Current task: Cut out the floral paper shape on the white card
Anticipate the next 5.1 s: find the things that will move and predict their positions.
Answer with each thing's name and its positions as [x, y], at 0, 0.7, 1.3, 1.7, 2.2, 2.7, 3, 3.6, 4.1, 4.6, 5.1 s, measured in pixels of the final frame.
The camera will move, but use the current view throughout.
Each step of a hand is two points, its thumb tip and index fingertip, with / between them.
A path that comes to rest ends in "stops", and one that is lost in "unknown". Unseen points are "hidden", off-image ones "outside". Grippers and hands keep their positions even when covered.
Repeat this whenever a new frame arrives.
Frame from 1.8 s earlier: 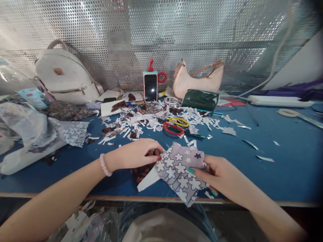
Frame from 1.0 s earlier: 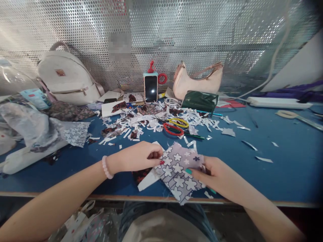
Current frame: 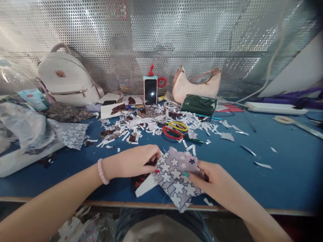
grey-lilac floral piece: [178, 177] [181, 182] [180, 184] [183, 175] [180, 173] [182, 172] [182, 169] [183, 170] [184, 171] [184, 168] [178, 166]
white card with dark floral patch: [146, 179] [151, 177] [159, 175] [157, 174] stops
left hand: [156, 170]/[156, 163] [155, 177]/[166, 158] [158, 192]/[167, 177] [159, 191]/[170, 174] [158, 190]/[170, 174] [157, 188]/[170, 174] [157, 188]/[170, 173] [158, 189]/[171, 174] [158, 189]/[172, 175] [158, 188]/[170, 169] [159, 205]/[168, 166]
right hand: [187, 172]/[191, 180] [178, 157]/[175, 155] [188, 200]/[181, 201] [178, 149]/[176, 151] [178, 148]/[173, 150] [173, 149]/[168, 149] [169, 155]/[168, 152] [169, 152]/[166, 154] [187, 171]/[179, 159] [198, 165]/[187, 146] [195, 178]/[187, 180]

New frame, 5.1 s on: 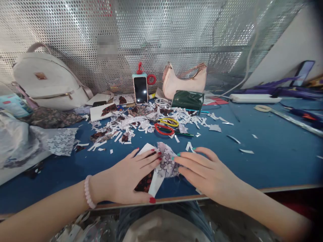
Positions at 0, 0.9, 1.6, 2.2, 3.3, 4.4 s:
grey-lilac floral piece: [171, 162] [173, 161] [175, 164] [177, 165] [174, 162] [176, 169]
left hand: [154, 202]/[161, 162] [154, 202]/[166, 171] [154, 204]/[166, 172] [154, 203]/[163, 167] [155, 205]/[161, 163] [155, 204]/[158, 180]
right hand: [186, 171]/[179, 174] [185, 185]/[179, 190] [185, 144]/[185, 144] [184, 170]/[180, 157] [180, 177]/[168, 176] [165, 152]/[167, 152]

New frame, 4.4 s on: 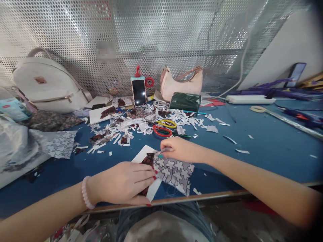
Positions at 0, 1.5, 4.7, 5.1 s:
grey-lilac floral piece: [174, 170] [172, 173] hidden [160, 155]
right hand: [163, 154]/[165, 154] [162, 162]/[160, 168] unknown

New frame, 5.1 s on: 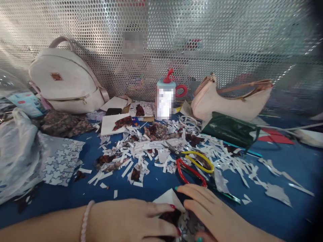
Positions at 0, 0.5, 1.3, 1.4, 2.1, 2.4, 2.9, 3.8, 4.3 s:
grey-lilac floral piece: [188, 227] outside outside outside outside outside outside outside outside
white card with dark floral patch: hidden [170, 218] [165, 224] [165, 224] [169, 225] [168, 226] [168, 226] [168, 219] [166, 216]
right hand: [199, 228]/[184, 213] [194, 218]/[192, 224] [185, 224]/[188, 228] [186, 227]/[191, 231] outside outside outside [192, 235]/outside [189, 231]/[186, 241]

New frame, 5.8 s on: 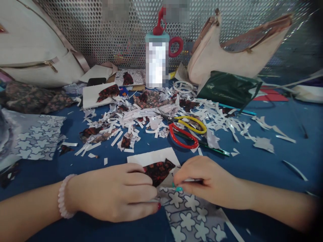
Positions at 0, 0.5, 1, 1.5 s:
grey-lilac floral piece: [192, 215] [191, 210] stops
left hand: [147, 208]/[157, 208] [146, 211]/[164, 212] stops
right hand: [178, 183]/[173, 191] [173, 174]/[168, 177] [175, 171]/[170, 169] [177, 171]/[173, 170]

